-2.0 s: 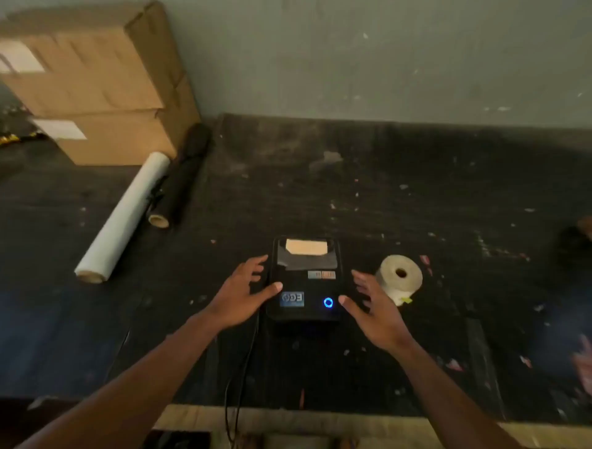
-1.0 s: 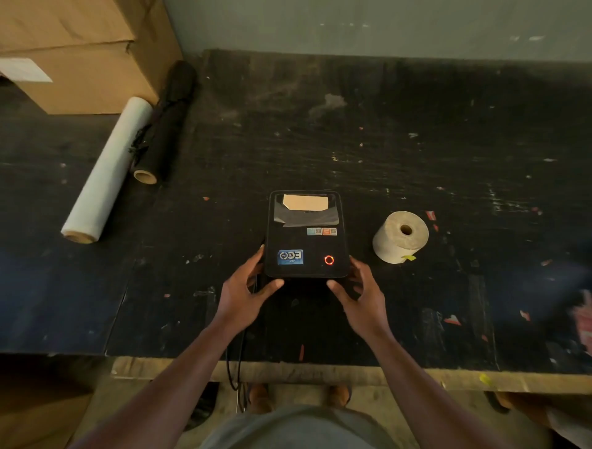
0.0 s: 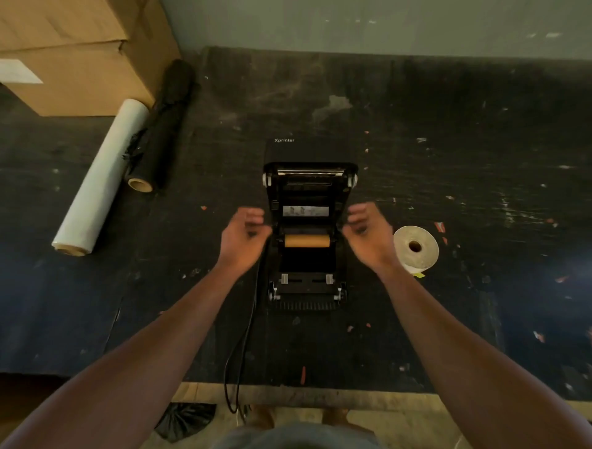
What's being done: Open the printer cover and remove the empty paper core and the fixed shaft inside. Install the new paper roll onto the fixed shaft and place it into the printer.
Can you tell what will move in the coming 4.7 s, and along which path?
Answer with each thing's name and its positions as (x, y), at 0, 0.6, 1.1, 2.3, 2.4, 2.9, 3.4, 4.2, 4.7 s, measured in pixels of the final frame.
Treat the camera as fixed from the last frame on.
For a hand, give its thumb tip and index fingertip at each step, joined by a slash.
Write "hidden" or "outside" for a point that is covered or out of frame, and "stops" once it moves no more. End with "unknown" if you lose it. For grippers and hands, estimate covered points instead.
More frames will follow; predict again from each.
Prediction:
empty brown cardboard core: (307, 241) (309, 224) (346, 305) (455, 359) (468, 360) (469, 352) (444, 336) (434, 328) (427, 324)
black plastic roll shaft: (307, 241) (309, 224) (347, 305) (412, 317) (406, 318) (402, 326) stops
white paper roll: (413, 250) (413, 250) (413, 250) (413, 250) (413, 250) (413, 250) (411, 252) (410, 273) (390, 267)
black shaft end plate: (333, 240) (337, 224) (392, 309) hidden hidden hidden hidden hidden hidden
small yellow tape tab: (419, 275) (419, 275) (419, 275) (419, 275) (419, 275) (419, 275) (422, 270) (419, 282) (430, 330)
left hand: (270, 228)/(261, 211) (281, 224)/(284, 208) (321, 298)/(320, 290) (393, 301)/(388, 293) (392, 299)/(386, 291) (414, 289)/(400, 269) (425, 269)/(410, 249) (415, 265)/(395, 265) (388, 257)/(373, 266)
right hand: (344, 229)/(350, 209) (334, 239)/(332, 219) (390, 324)/(390, 311) (478, 385)/(473, 367) (489, 386)/(485, 371) (488, 378)/(485, 365) (456, 357)/(463, 346) (419, 285)/(428, 276) (432, 329)/(437, 329)

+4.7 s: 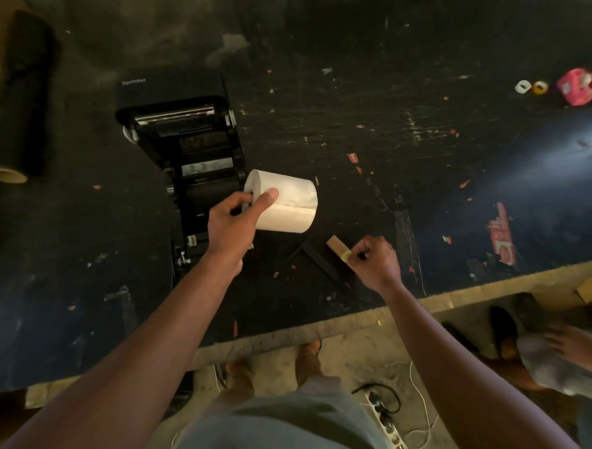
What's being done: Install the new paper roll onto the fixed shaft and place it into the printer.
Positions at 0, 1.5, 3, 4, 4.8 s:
black plastic roll shaft: (321, 262) (303, 195) (396, 187) (434, 224) (369, 209)
white paper roll: (282, 202) (234, 213) (401, 188) (438, 226) (371, 210)
left hand: (273, 191)/(266, 205) (197, 212)/(210, 210) (341, 169)/(338, 179) (356, 225)/(356, 208) (327, 206)/(332, 183)
right hand: (348, 256)/(351, 254) (339, 186)/(340, 170) (428, 189)/(424, 196) (462, 230)/(459, 239) (399, 206)/(390, 217)

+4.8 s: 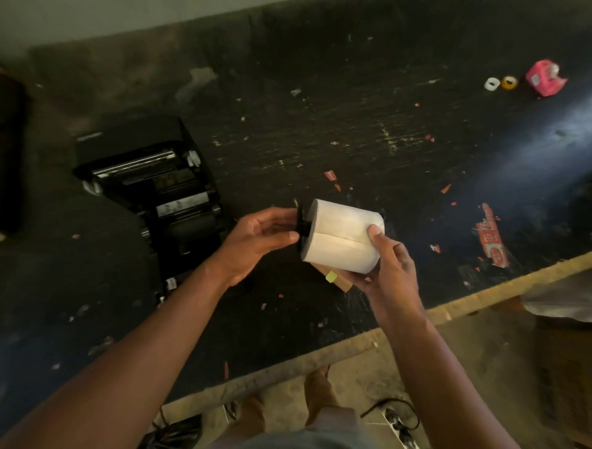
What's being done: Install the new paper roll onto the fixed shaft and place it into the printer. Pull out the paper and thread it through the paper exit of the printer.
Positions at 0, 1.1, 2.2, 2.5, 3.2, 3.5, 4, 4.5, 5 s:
black plastic roll shaft: (340, 236) (146, 290) (183, 234) (183, 235) hidden hidden hidden hidden hidden
white paper roll: (343, 236) (151, 287) (188, 233) (188, 235) (185, 236) (189, 237) stops
black shaft end plate: (300, 225) (171, 265) (210, 223) (209, 224) hidden hidden hidden hidden hidden
left hand: (297, 237)/(301, 213) (121, 323)/(128, 299) (166, 255)/(149, 237) (168, 256)/(150, 238) (161, 255)/(161, 256) (170, 266)/(168, 266) (175, 275)/(171, 273) stops
right hand: (368, 231)/(366, 239) (148, 290)/(170, 256) (199, 237)/(214, 218) (200, 237)/(212, 219) (207, 245)/(210, 241) (211, 254)/(212, 250) (215, 260)/(212, 258) (217, 262)/(221, 257) (195, 299)/(192, 281)

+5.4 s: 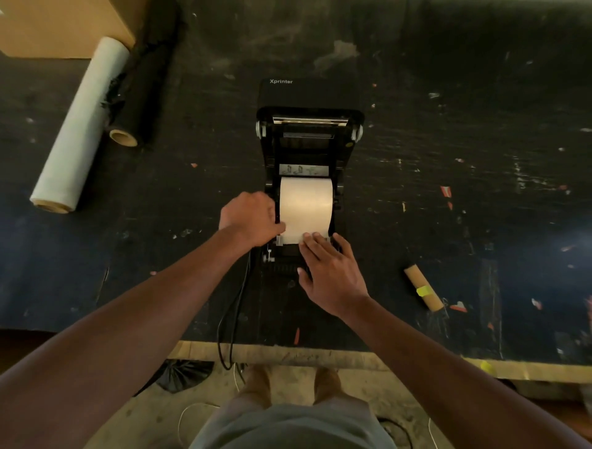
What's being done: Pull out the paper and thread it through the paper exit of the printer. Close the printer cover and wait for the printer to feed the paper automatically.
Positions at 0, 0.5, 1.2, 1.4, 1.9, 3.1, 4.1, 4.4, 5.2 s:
black printer cover: (310, 111) (310, 111) (310, 111) (310, 111) (310, 111) (310, 111) (305, 215) stops
left hand: (283, 224)/(272, 223) (296, 277)/(300, 243) (290, 273)/(297, 254) (290, 266)/(295, 252) (283, 278)/(294, 270) (267, 96)/(261, 89) (263, 262)/(254, 233) stops
right hand: (299, 268)/(302, 239) (302, 286)/(300, 258) (314, 272)/(309, 260) (319, 263)/(312, 257) (324, 280)/(311, 272) (355, 84)/(353, 117) (343, 265)/(357, 236) stops

